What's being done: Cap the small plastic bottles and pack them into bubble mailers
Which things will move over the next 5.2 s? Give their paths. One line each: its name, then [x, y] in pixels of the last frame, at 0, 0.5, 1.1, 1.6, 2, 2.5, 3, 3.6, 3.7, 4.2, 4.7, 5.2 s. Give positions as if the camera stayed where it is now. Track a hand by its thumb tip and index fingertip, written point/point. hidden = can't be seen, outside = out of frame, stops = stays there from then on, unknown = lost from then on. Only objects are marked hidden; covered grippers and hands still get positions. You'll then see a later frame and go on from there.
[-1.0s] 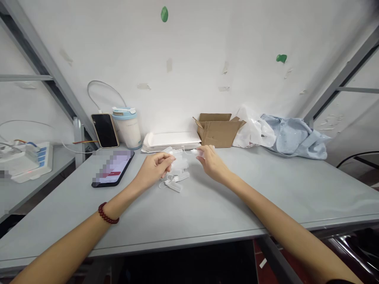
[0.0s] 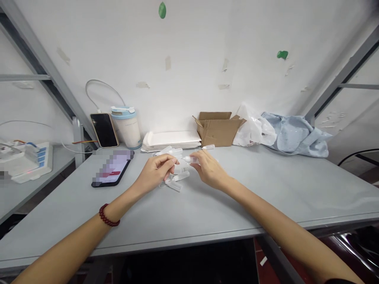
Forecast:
small clear needle-tip bottle: [191, 159] [190, 161] [191, 161] [190, 163] [189, 163] [189, 163] [189, 168] [189, 166] [189, 165] [187, 168] [183, 181] [183, 181]
small clear needle-tip bottle: hidden [214, 160] [214, 160] [214, 160] [214, 160] [214, 160] [214, 160] [214, 160] [214, 160] [214, 160] [209, 160] [206, 160]
left hand: [176, 159]/[177, 168] [176, 161]/[175, 172] [177, 162]/[178, 172] [178, 163]/[178, 173] [179, 166]/[177, 177] [178, 163]/[175, 173] [181, 168]/[178, 178] [179, 166]/[180, 176] [177, 162]/[178, 173] [181, 168]/[176, 179] [172, 177]/[164, 186] [169, 163]/[165, 170]
right hand: [192, 163]/[188, 158] [192, 165]/[188, 160] [192, 165]/[188, 160] [193, 166]/[188, 164] [192, 168]/[188, 167] [192, 165]/[188, 163] [193, 171]/[187, 170] [193, 168]/[186, 168] [194, 166]/[187, 166] [191, 169]/[186, 170] [204, 161]/[201, 154] [209, 162]/[207, 160]

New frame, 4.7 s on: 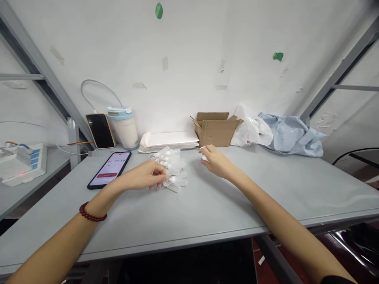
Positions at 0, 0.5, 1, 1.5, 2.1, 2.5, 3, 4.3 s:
small clear needle-tip bottle: [207, 160] [204, 160] [191, 156] [190, 158] [188, 163] [188, 165] stops
left hand: [170, 178]/[162, 188] [166, 164]/[163, 171] [174, 162]/[175, 164] [175, 161]/[174, 165] [177, 167]/[178, 172] [177, 168]/[178, 172] [176, 173]/[175, 184] [181, 177]/[183, 171]
right hand: [202, 161]/[199, 155] [207, 162]/[205, 160] [196, 157]/[192, 155] [195, 157]/[190, 159] [193, 159]/[189, 164] [192, 161]/[189, 166] [189, 166]/[186, 172] [191, 163]/[192, 173]

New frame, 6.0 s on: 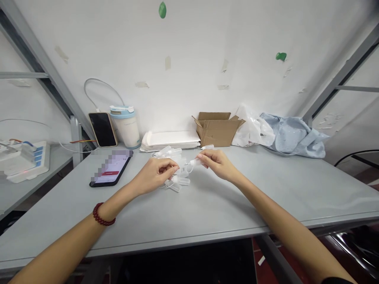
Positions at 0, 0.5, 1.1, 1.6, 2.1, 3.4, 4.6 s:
small clear needle-tip bottle: [195, 162] [191, 167] [187, 166] [181, 175] [181, 175] [181, 175] hidden
small clear needle-tip bottle: [208, 147] [208, 147] [208, 147] [207, 148] [210, 152] [192, 161] [193, 163]
left hand: [178, 168]/[178, 174] [180, 171]/[181, 176] [173, 169]/[170, 175] [166, 172]/[157, 179] [164, 165]/[159, 177] [175, 164]/[175, 168] [179, 167]/[186, 166]
right hand: [199, 155]/[201, 166] [194, 161]/[197, 171] [196, 157]/[191, 162] [209, 155]/[205, 146] [209, 155]/[208, 152] [194, 159]/[190, 162] [194, 158]/[190, 166]

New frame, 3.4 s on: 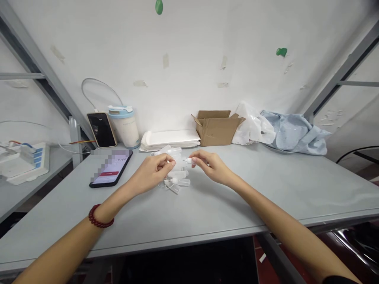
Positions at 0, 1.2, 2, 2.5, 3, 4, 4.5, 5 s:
small clear needle-tip bottle: [192, 161] [192, 163] [193, 163] [193, 165] [192, 168] [189, 170] stops
left hand: [175, 163]/[175, 168] [178, 167]/[185, 166] [178, 165]/[185, 165] [178, 167]/[185, 165] [176, 171]/[183, 167] [177, 172]/[179, 178] [179, 176]/[181, 182] [180, 167]/[180, 179]
right hand: [193, 158]/[190, 162] [194, 157]/[190, 166] [194, 157]/[191, 166] [193, 158]/[192, 168] [192, 161]/[192, 169] [190, 163]/[189, 170] stops

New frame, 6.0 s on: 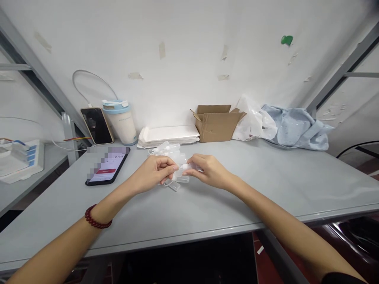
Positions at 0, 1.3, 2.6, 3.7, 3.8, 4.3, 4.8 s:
small clear needle-tip bottle: [188, 166] [181, 155] [179, 159] stops
white bubble mailer: [169, 132] [169, 132] [167, 132] [166, 134] [166, 135] [191, 145] [201, 160]
left hand: [181, 168]/[177, 175] [160, 152]/[162, 150] [171, 163]/[172, 166] [133, 128]/[150, 137] [135, 128]/[148, 134] [161, 151]/[162, 150] [175, 157]/[166, 172]
right hand: [183, 174]/[189, 168] [191, 159]/[183, 153] [194, 136]/[190, 138] [208, 144]/[199, 144] [208, 144]/[199, 145] [190, 160]/[188, 144] [185, 178]/[183, 147]

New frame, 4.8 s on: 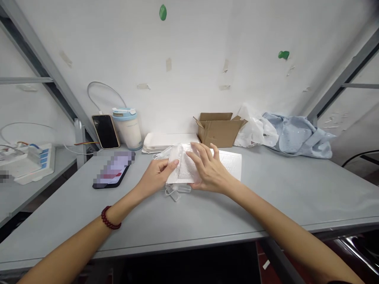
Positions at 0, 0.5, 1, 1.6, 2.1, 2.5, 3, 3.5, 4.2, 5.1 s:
white bubble mailer: [204, 166] [206, 164] [205, 170] [206, 161] [219, 156] [218, 159] [218, 160] [217, 159] [214, 159] [218, 159]
small clear needle-tip bottle: [167, 151] [167, 151] [167, 151] [167, 151] [167, 151] [167, 151] [168, 150] [175, 150] [182, 151] hidden
left hand: [179, 162]/[171, 177] [180, 161]/[177, 168] [177, 160]/[165, 172] [169, 150]/[169, 168] [167, 157]/[166, 157] [168, 157]/[168, 157] [170, 155]/[170, 158] [167, 153]/[168, 155] [173, 152]/[174, 151] [162, 147]/[162, 151]
right hand: [188, 183]/[187, 153] [190, 174]/[188, 153] [190, 178]/[181, 165] [197, 169]/[191, 152] [205, 159]/[201, 144] [204, 163]/[198, 148] [203, 164]/[196, 150] [202, 164]/[196, 150] [200, 165]/[193, 150] [202, 162]/[198, 147]

